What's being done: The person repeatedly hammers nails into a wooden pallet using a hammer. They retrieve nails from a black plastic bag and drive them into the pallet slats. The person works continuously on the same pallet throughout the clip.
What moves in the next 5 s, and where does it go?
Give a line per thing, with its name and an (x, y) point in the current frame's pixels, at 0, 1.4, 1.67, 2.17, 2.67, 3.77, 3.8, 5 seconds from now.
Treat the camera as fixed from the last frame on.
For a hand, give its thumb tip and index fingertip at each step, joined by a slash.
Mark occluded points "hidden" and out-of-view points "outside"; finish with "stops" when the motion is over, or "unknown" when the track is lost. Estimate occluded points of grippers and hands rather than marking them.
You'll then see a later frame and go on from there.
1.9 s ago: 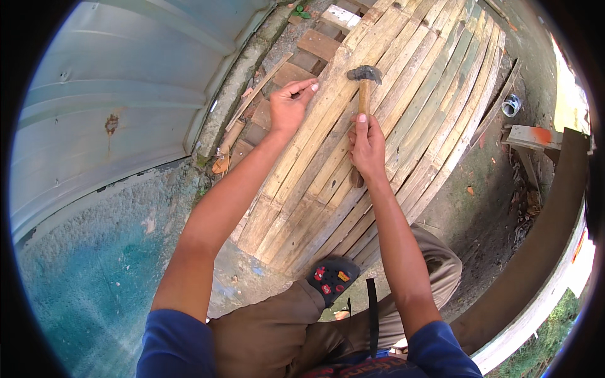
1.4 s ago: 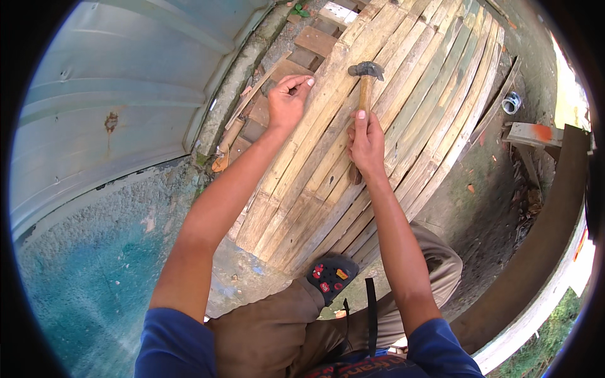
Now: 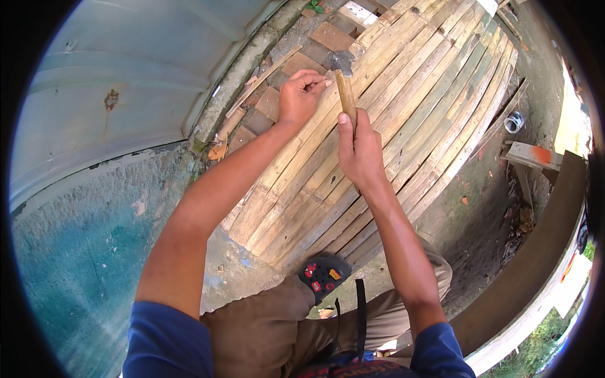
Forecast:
claw hammer with wooden handle: (345, 93) (365, 102) (371, 104) (377, 105) (363, 118) (371, 103) (372, 105) (338, 66)
left hand: (326, 84)/(323, 81) (304, 81)/(283, 70) (286, 81)/(266, 87) (289, 94)/(279, 91) (296, 101)/(279, 92) (300, 99)/(282, 92) (300, 98)/(282, 91) (297, 94)/(279, 89)
right hand: (341, 115)/(344, 120) (362, 124)/(358, 132) (370, 124)/(365, 135) (374, 123)/(370, 127) (356, 136)/(360, 146) (372, 123)/(378, 141) (367, 125)/(374, 141) (329, 89)/(339, 95)

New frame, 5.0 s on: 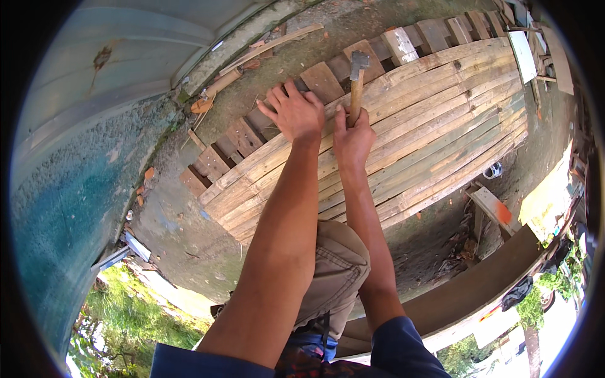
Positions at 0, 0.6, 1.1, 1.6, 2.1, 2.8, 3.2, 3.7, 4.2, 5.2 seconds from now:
claw hammer with wooden handle: (356, 88) (378, 117) (357, 160) (347, 147) (342, 151) (350, 155) (349, 157) (353, 163) (355, 158) (332, 163)
right hand: (339, 108)/(346, 115) (356, 136)/(351, 140) (338, 169)/(333, 169) (336, 167)/(333, 171) (331, 168)/(331, 172) (329, 169)/(328, 172) (331, 168)/(327, 172) (335, 170)/(326, 172) (340, 173)/(325, 171) (315, 168)/(309, 169)

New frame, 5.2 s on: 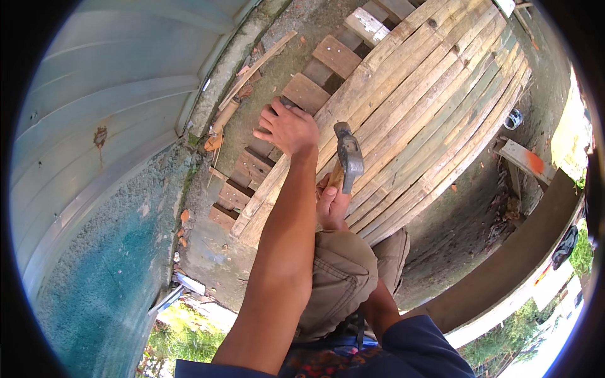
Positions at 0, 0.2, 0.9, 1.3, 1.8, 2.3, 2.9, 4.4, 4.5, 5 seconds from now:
claw hammer with wooden handle: (342, 167) (347, 167) (339, 151) (390, 165) (371, 132) (369, 124) (412, 170) (376, 179) (364, 178) (357, 185)
left hand: (291, 110)/(276, 100) (290, 108)/(275, 98) (290, 109)/(275, 99) (292, 110)/(276, 99) (294, 112)/(277, 102) (292, 111)/(275, 100) (291, 99)/(276, 95) (284, 92)/(277, 95) (283, 90)/(276, 95) (312, 99)/(278, 85)
right hand: (326, 177)/(322, 178) (331, 183)/(323, 185) (332, 177)/(324, 183) (374, 170)/(382, 178) (393, 129)/(390, 123) (395, 126)/(393, 117) (396, 197)/(391, 194) (362, 208)/(352, 198) (353, 208)/(343, 198) (334, 208)/(323, 198)

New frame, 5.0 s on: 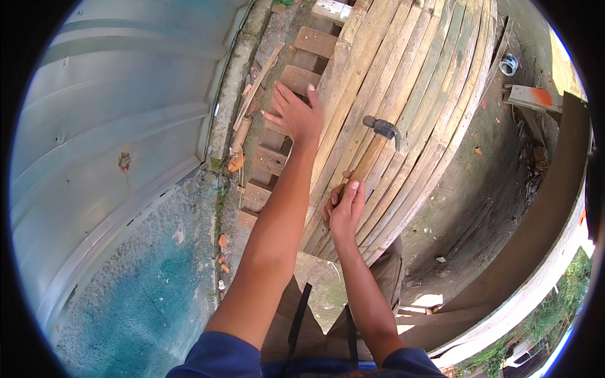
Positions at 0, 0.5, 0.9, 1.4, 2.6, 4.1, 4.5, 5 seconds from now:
claw hammer with wooden handle: (372, 153) (345, 125) (344, 125) (332, 129) (351, 137) (339, 125) (347, 118) (337, 113)
left hand: (309, 88)/(276, 85) (299, 109)/(280, 94) (299, 111)/(287, 92) (299, 114)/(289, 95) (298, 111)/(291, 94) (299, 112)/(293, 94) (300, 112)/(293, 94) (297, 114)/(284, 95)
right hand: (355, 181)/(343, 175) (332, 156)/(322, 155) (324, 153)/(318, 150) (316, 159)/(316, 156) (321, 155)/(317, 158) (318, 153)/(316, 156) (325, 146)/(319, 151) (323, 141)/(319, 147)

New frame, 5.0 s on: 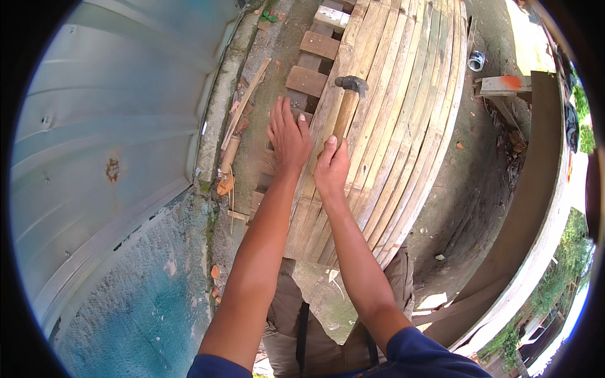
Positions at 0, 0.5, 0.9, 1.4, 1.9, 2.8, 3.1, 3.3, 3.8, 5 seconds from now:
claw hammer with wooden handle: (346, 110) (372, 118) (351, 111) (357, 100) (335, 113) (338, 113) (339, 111) (355, 125) (368, 124) (394, 160)
left hand: (301, 117)/(287, 99) (260, 183)/(247, 163) (238, 221)/(224, 203) (246, 164)/(238, 150) (264, 136)/(269, 150) (266, 138)/(269, 150) (265, 138)/(269, 149) (265, 139)/(269, 151) (265, 138)/(268, 150) (262, 142)/(265, 155)
right hand: (335, 137)/(329, 146) (340, 136)/(330, 143) (332, 130)/(326, 138) (329, 124)/(324, 129) (321, 136)/(313, 141) (315, 134)/(305, 142) (314, 131)/(307, 141) (322, 133)/(307, 140) (323, 137)/(306, 139) (350, 161)/(326, 153)

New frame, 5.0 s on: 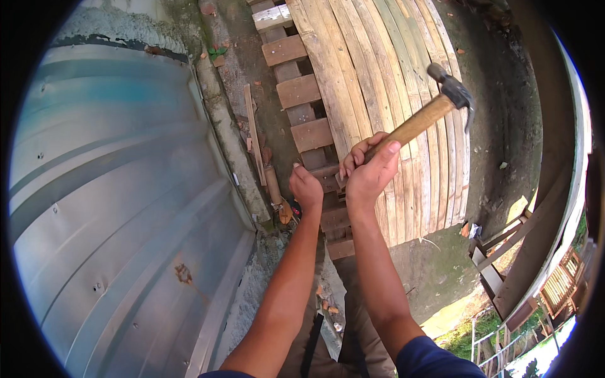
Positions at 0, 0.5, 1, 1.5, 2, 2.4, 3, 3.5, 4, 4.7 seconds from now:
claw hammer with wooden handle: (425, 117) (336, 98) (399, 116) (362, 99) (341, 98) (404, 142) (409, 185) (411, 165) (444, 188) (572, 136)
left hand: (295, 163)/(305, 171) (297, 160)/(304, 167) (296, 161)/(305, 168) (296, 162)/(304, 165) (296, 160)/(304, 165) (336, 168)/(315, 150) (329, 202)/(329, 192) (400, 210)/(401, 202) (434, 212)/(431, 203) (555, 158)/(549, 152)
right hand: (387, 143)/(360, 146) (337, 129)/(331, 147) (349, 135)/(342, 147) (348, 134)/(342, 149) (341, 130)/(339, 146) (400, 173)/(388, 189) (406, 214)/(412, 210) (431, 199)/(432, 180) (458, 223)/(460, 211) (572, 169)/(564, 176)

